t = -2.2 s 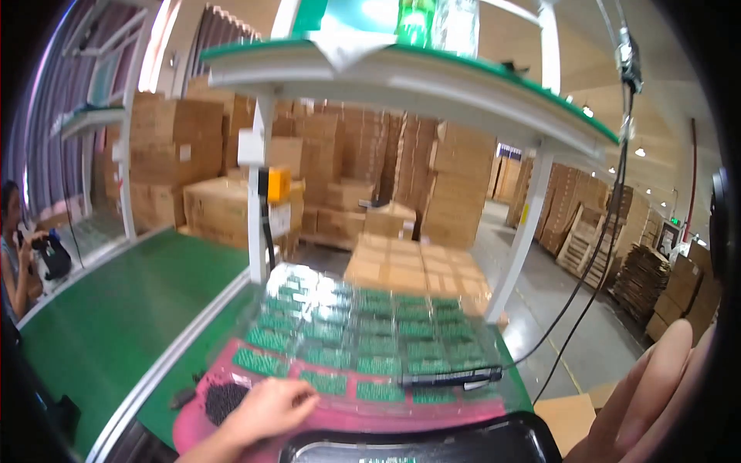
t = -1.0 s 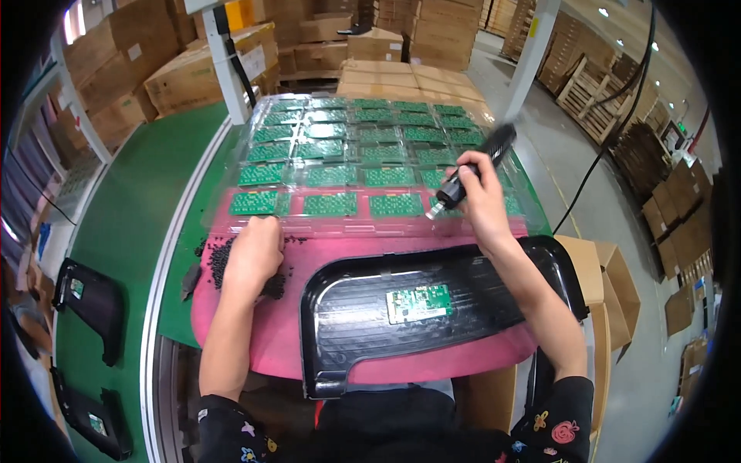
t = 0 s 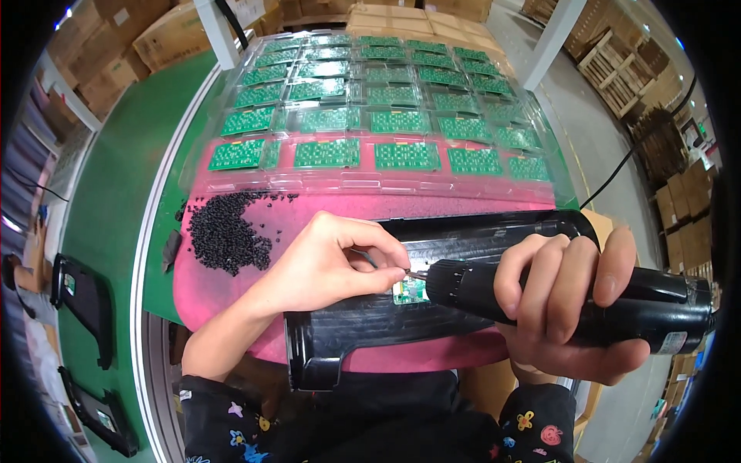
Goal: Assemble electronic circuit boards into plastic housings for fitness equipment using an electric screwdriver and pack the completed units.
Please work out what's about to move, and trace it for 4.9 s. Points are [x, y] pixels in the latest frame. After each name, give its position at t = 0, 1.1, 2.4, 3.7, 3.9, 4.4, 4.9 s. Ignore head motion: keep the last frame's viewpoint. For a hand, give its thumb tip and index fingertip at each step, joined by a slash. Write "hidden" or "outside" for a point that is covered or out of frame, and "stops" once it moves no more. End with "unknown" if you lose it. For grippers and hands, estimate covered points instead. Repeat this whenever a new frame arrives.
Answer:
black electric screwdriver: [567, 299] [570, 226] [537, 311] [510, 249] [502, 236] [478, 210] [497, 266]
left hand: [394, 279]/[400, 268] [385, 273]/[395, 264] [408, 294]/[421, 272] [385, 275]/[393, 261] [383, 270]/[390, 259] [376, 263]/[385, 251] [399, 274]/[402, 258]
right hand: [644, 371]/[612, 278] [575, 232]/[540, 207] [635, 380]/[602, 288] [529, 270]/[478, 220] [496, 255]/[459, 212] [434, 244]/[419, 205] [620, 291]/[553, 232]

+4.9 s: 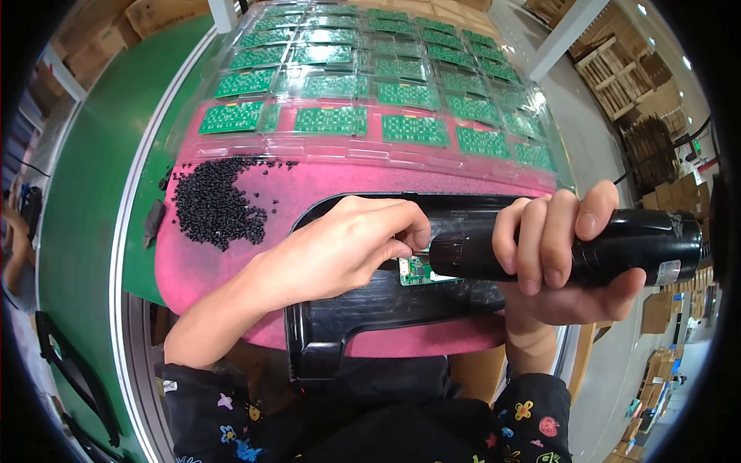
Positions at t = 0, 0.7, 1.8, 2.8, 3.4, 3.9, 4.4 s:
black electric screwdriver: [562, 247] [556, 251] [549, 252] [550, 272] [561, 286] [588, 259] [565, 236]
left hand: [411, 253]/[415, 236] [391, 261]/[412, 246] [390, 262]/[400, 239] [388, 248]/[410, 218] [404, 287]/[430, 252] [387, 296]/[389, 171] [364, 191]/[357, 159]
right hand: [651, 281]/[593, 218] [619, 296]/[536, 235] [583, 277]/[520, 220] [551, 339]/[502, 261] [630, 360]/[573, 274] [635, 282]/[584, 234] [550, 250]/[538, 227]

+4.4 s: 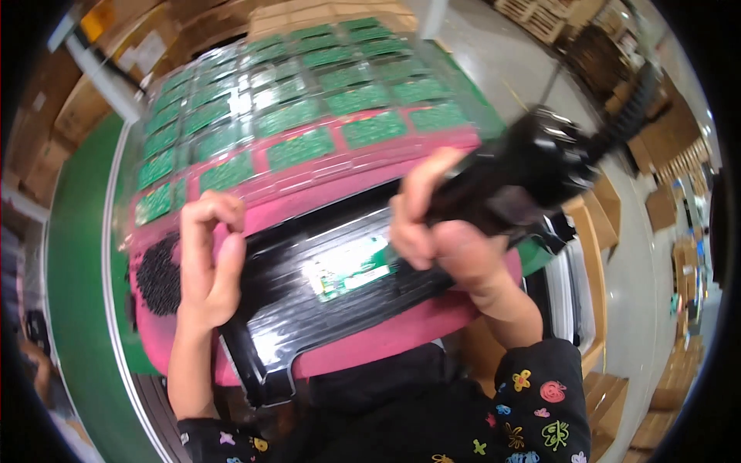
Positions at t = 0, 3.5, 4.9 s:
black electric screwdriver: [504, 185] [429, 101] [429, 101]
black plastic housing: hidden [511, 302] [400, 274]
right hand: [408, 234]/[410, 207] [511, 332]/[517, 329] [427, 355]/[424, 345]

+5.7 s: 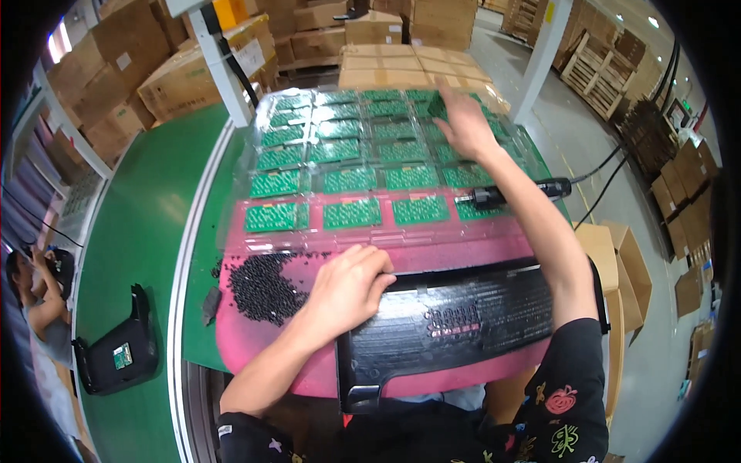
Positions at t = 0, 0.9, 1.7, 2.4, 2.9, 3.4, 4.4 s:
black electric screwdriver: [518, 193] [518, 193] [518, 193] [519, 186] [564, 190] [539, 249] [543, 306]
green circuit board: [438, 106] [455, 319] stops
left hand: [393, 277]/[384, 272] [418, 340]/[433, 302] [418, 343]/[433, 303] [313, 293]/[314, 277] [307, 284]/[310, 274] [451, 296]/[454, 286] [439, 312]/[442, 309]
right hand: [447, 124]/[441, 83] [483, 334]/[483, 295] [482, 333]/[479, 294] [511, 183]/[518, 172] [547, 194]/[570, 159] [577, 205]/[559, 206] [609, 318]/[593, 280]

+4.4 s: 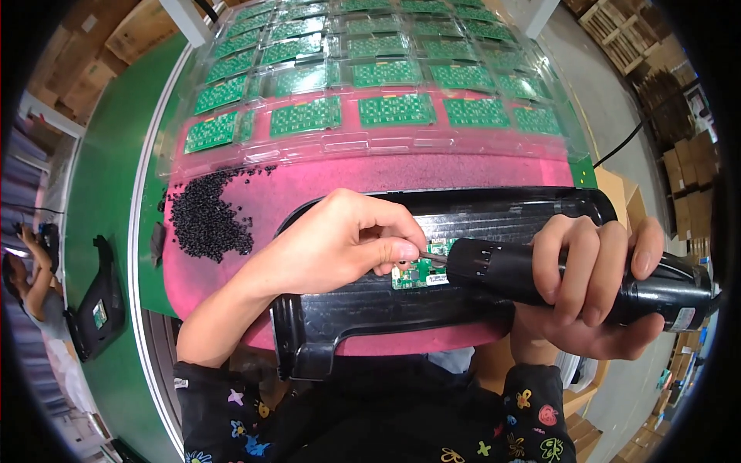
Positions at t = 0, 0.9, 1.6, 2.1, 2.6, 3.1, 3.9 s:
black electric screwdriver: [567, 278] [581, 220] [557, 308] [531, 289] [508, 240] [505, 250] [504, 247]
left hand: [413, 255]/[418, 251] [360, 263]/[405, 256] [413, 281]/[447, 239] [395, 262]/[420, 214] [364, 242]/[385, 218] [365, 239]/[377, 225] [378, 239]/[392, 221]
right hand: [659, 331]/[648, 258] [592, 231]/[564, 180] [666, 377]/[661, 278] [627, 348]/[601, 238] [539, 258]/[501, 182] [557, 263]/[510, 181] [552, 259]/[506, 183]

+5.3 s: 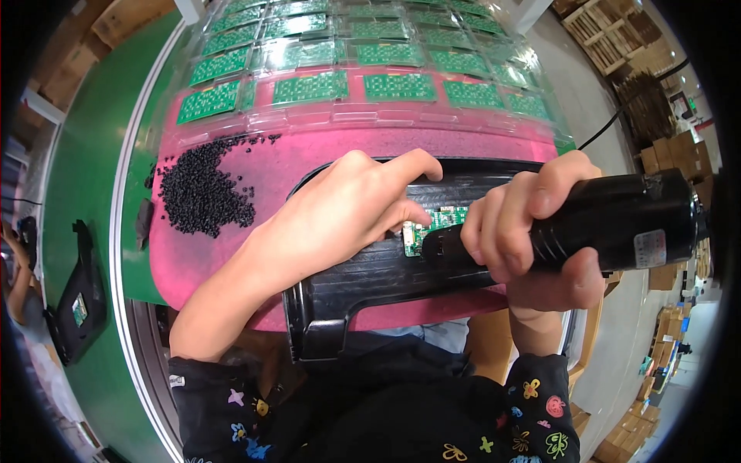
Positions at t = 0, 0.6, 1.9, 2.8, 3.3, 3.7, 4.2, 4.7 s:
black electric screwdriver: [562, 229] [532, 232] [603, 262] [598, 208] [577, 179] [550, 141] stops
black plastic housing: [443, 249] [443, 249] [443, 249] [443, 249] [446, 245] [443, 240] [285, 84] [114, 129]
green circuit board: [438, 229] [438, 229] [438, 229] [438, 229] [438, 236] [432, 233] [269, 90] hidden
left hand: [414, 213]/[428, 177] [396, 220]/[417, 193] [433, 257]/[459, 221] [411, 201]/[425, 188] [373, 187]/[372, 159] [358, 179]/[356, 163] [134, 189]/[118, 167] [91, 147]/[98, 144]
right hand: [604, 257]/[548, 189] [548, 282]/[491, 203] [665, 335]/[660, 258] [613, 229]/[569, 183] [601, 138]/[586, 140] [417, 426]/[401, 406] outside outside

